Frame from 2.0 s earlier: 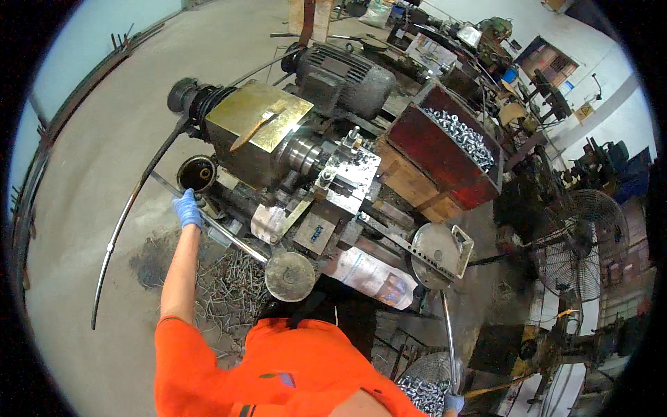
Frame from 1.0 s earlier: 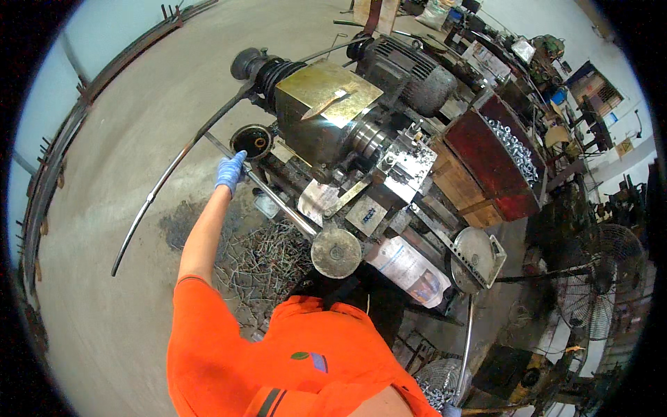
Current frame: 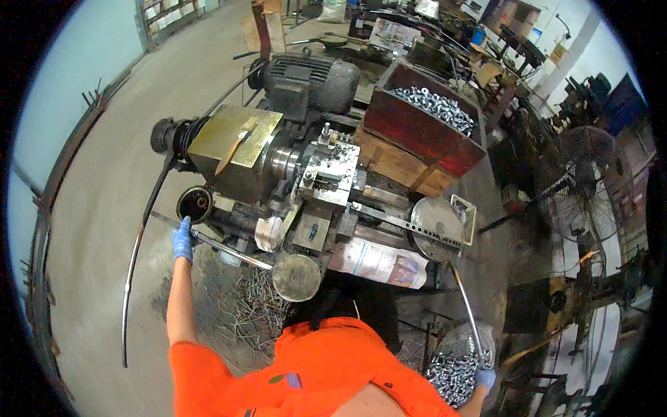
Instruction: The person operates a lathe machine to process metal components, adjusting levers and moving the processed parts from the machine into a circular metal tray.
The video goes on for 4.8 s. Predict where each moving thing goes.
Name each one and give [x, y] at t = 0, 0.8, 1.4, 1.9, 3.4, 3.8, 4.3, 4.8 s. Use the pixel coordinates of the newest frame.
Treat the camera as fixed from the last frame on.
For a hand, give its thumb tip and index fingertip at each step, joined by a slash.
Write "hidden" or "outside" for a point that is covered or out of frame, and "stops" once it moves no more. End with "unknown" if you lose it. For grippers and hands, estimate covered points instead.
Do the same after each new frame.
steel carriage feed lever with disc: [468, 310] [461, 313] [462, 314] [459, 316] [496, 245] stops
left hand: [188, 215]/[188, 225] [183, 217]/[185, 225] [180, 217]/[183, 224] [181, 217]/[185, 223] [176, 231]/[188, 234] [222, 246]/[226, 250] [226, 258]/[222, 258] [202, 269]/[197, 269]
right hand: [483, 367]/[486, 372] [476, 370]/[481, 376] [473, 372]/[477, 378] [471, 376]/[474, 380] [470, 249]/[488, 238] [455, 278]/[462, 278] [345, 233]/[347, 211] [394, 242]/[404, 234]

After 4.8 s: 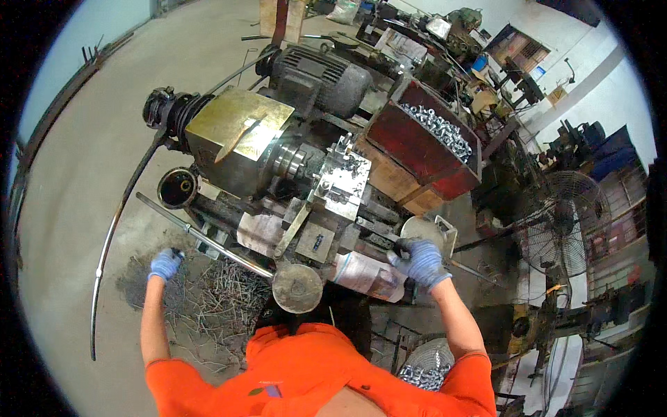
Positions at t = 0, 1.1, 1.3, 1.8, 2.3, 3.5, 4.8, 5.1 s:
long bent clamping lever: [115, 221] [142, 233] [139, 224] [140, 244] stops
wooden-handled brush: [239, 137] [239, 137] [239, 137] [245, 130] [305, 181] hidden [242, 127] [242, 127]
small steel bushing: [305, 170] [305, 165] [348, 157] hidden hidden hidden hidden hidden
small steel bushing: hidden hidden hidden hidden hidden [419, 374] [356, 270] [330, 256]
small steel bushing: hidden hidden hidden hidden hidden hidden [358, 258] [334, 243]
left hand: [180, 255]/[174, 254] [146, 260]/[134, 264] [154, 226]/[139, 213] [241, 149]/[232, 128] [300, 196]/[297, 188] [161, 147]/[160, 168] [356, 260]/[353, 270] [340, 247]/[334, 246]
right hand: [390, 259]/[399, 252] [291, 177]/[312, 173] [341, 154]/[355, 159] [419, 248]/[427, 240] [427, 285]/[433, 282] [420, 371]/[427, 375] [350, 292]/[356, 282] [329, 277]/[336, 260]

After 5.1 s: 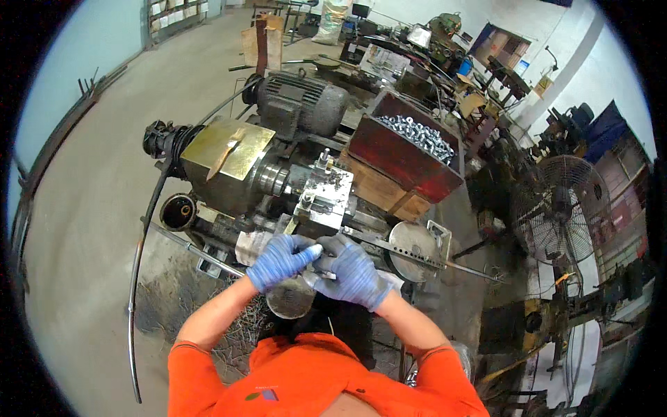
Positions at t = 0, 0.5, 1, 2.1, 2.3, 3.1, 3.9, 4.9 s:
long bent clamping lever: [139, 255] [139, 255] [139, 255] [114, 231] [120, 239] stops
steel carriage feed lever with disc: [471, 271] [471, 271] [471, 271] [471, 271] [471, 271] [462, 271] [446, 326] [445, 326]
lathe carriage with steel tool block: [325, 196] [325, 196] [325, 196] [325, 196] [325, 196] [326, 198] [310, 193] [316, 192]
small steel bushing: [316, 263] [294, 188] [289, 186] [300, 184] [290, 186] [290, 186] [290, 186] hidden
small steel bushing: [316, 249] [127, 247] [111, 285] [133, 261] [136, 258] hidden hidden hidden
left hand: [320, 251]/[317, 252] [128, 246]/[128, 239] [116, 284]/[110, 278] [99, 262]/[96, 256] [140, 256]/[136, 253] [170, 243]/[167, 238] [203, 225]/[194, 223] [203, 223]/[195, 225]
right hand: [311, 279]/[317, 263] [282, 205]/[300, 190] [279, 199]/[288, 191] [291, 186]/[302, 181] [359, 188]/[366, 185] [465, 278]/[476, 268] [464, 368]/[468, 370] [456, 374]/[464, 375]

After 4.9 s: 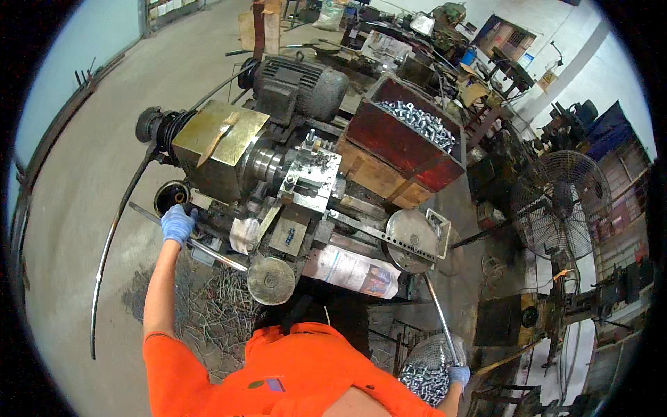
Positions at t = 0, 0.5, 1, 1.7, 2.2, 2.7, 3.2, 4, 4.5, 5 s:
steel carriage feed lever with disc: [442, 318] [441, 319] [439, 316] [438, 318] [437, 322] [435, 322] [434, 323] [436, 320] [454, 301] [474, 259]
lathe carriage with steel tool block: [311, 177] [313, 179] [313, 177] [318, 176] [321, 176] [318, 175] [319, 175] [317, 176] [318, 177] [327, 172]
left hand: [194, 210]/[187, 212] [195, 210]/[188, 211] [193, 211]/[184, 213] [193, 212]/[183, 212] [194, 209]/[182, 212] [191, 209]/[184, 210] [192, 209]/[186, 208] [190, 211]/[184, 210] [185, 210]/[180, 209] [147, 223]/[151, 223]
right hand: [451, 368]/[460, 369] [450, 368]/[459, 369] [448, 364]/[456, 367] [448, 366]/[455, 369] [445, 370]/[453, 374] [440, 372]/[449, 376] [438, 373]/[447, 377] [437, 366]/[445, 371] [455, 309]/[459, 314] [445, 271]/[463, 264]

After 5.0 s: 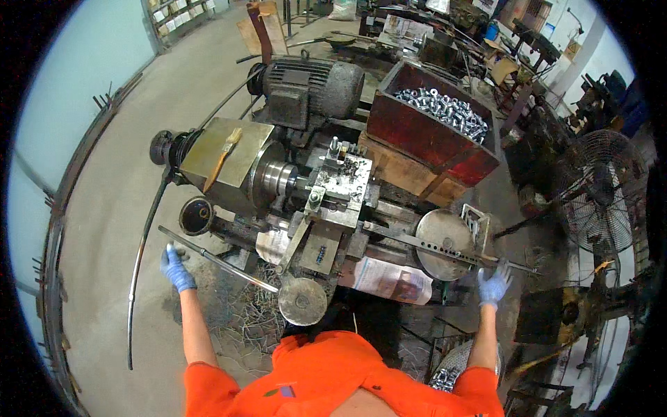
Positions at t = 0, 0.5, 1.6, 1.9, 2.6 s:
long bent clamping lever: [141, 248] [141, 248] [145, 242] [137, 238] [162, 253]
lathe carriage with steel tool block: [342, 189] [324, 192] stops
small steel bushing: [295, 182] [295, 182] [316, 183] [309, 180] [306, 178]
left hand: [174, 244]/[178, 243] [233, 260]/[224, 259] [133, 279]/[128, 280] [122, 255]/[130, 270] [166, 285]/[165, 298]
right hand: [484, 270]/[502, 262] [461, 309]/[468, 310] [305, 189]/[324, 180] [287, 193]/[309, 185] [285, 200]/[303, 189]

